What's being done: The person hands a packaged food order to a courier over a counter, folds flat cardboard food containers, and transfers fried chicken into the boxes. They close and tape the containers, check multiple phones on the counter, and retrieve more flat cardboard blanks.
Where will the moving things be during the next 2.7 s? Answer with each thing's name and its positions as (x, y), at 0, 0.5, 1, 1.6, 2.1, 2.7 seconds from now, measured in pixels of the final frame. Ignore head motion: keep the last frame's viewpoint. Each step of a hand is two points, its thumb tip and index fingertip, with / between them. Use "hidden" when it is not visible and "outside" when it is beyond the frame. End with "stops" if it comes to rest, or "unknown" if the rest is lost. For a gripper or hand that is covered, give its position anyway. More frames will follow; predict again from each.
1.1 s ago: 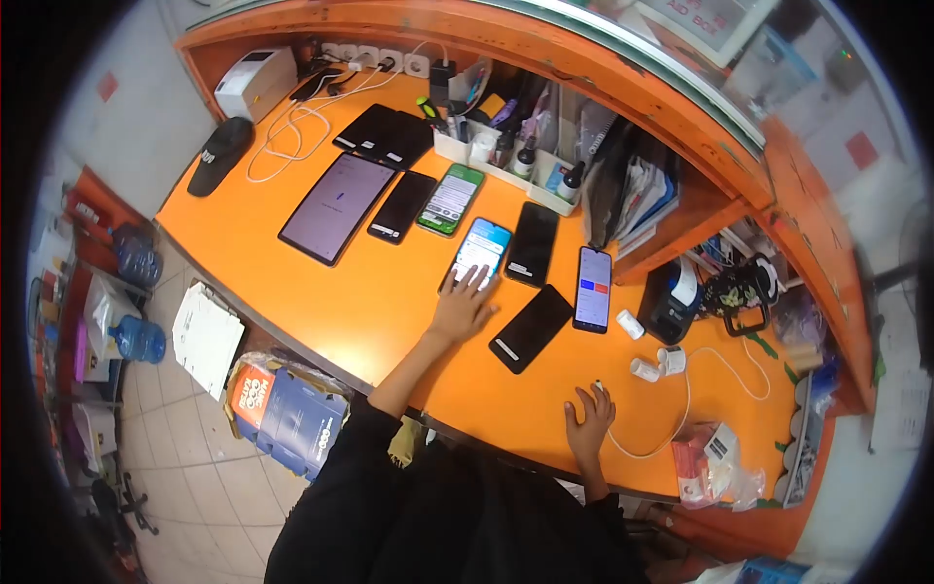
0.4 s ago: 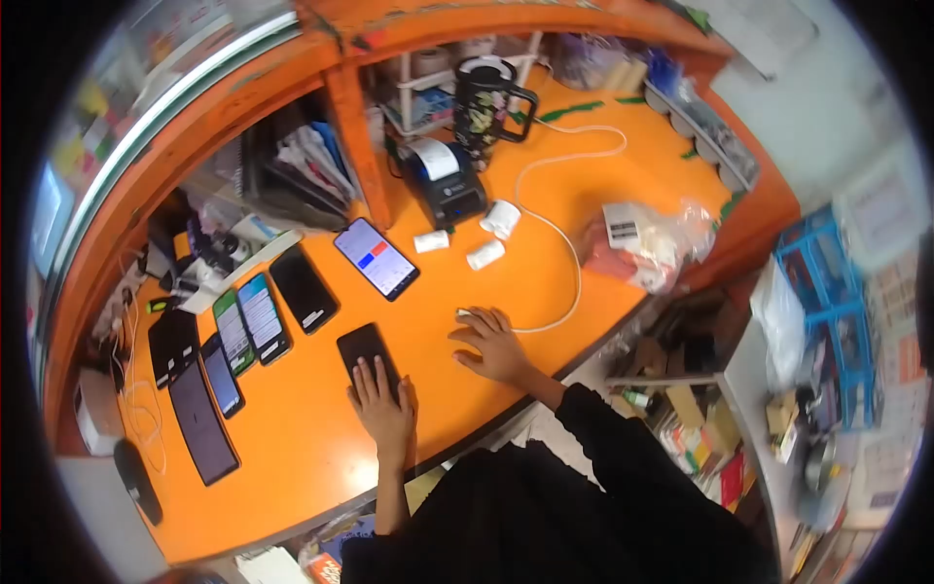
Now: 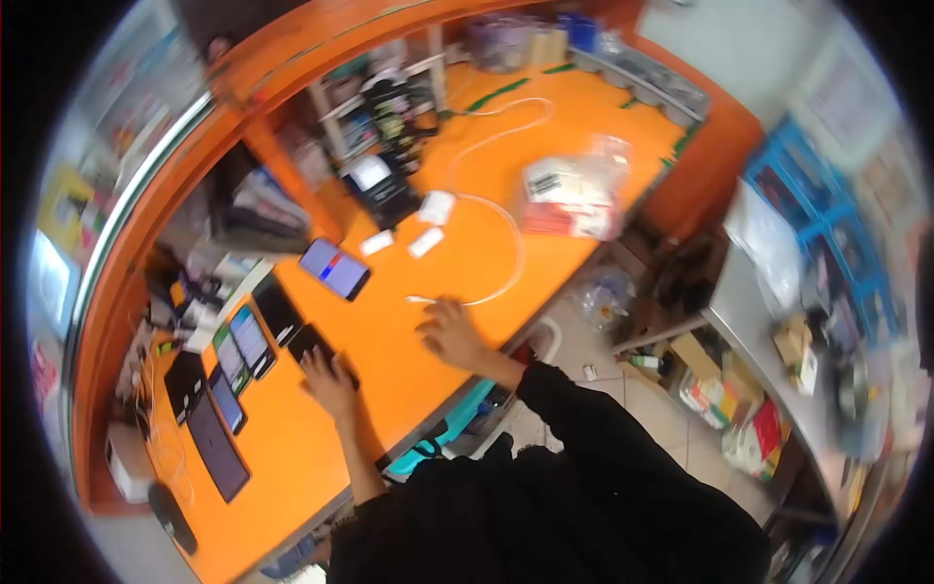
black smartphone with dark screen: (321, 359) (352, 386) (352, 386) hidden hidden hidden
left hand: (334, 360)/(315, 349) (635, 442)/(626, 440) (643, 470)/(630, 463) (787, 473)/(779, 466) (850, 459)/(855, 433) (847, 458)/(847, 440)
right hand: (424, 343)/(423, 333) (695, 491)/(695, 488) (626, 550)/(620, 552) (822, 497)/(826, 495) stops

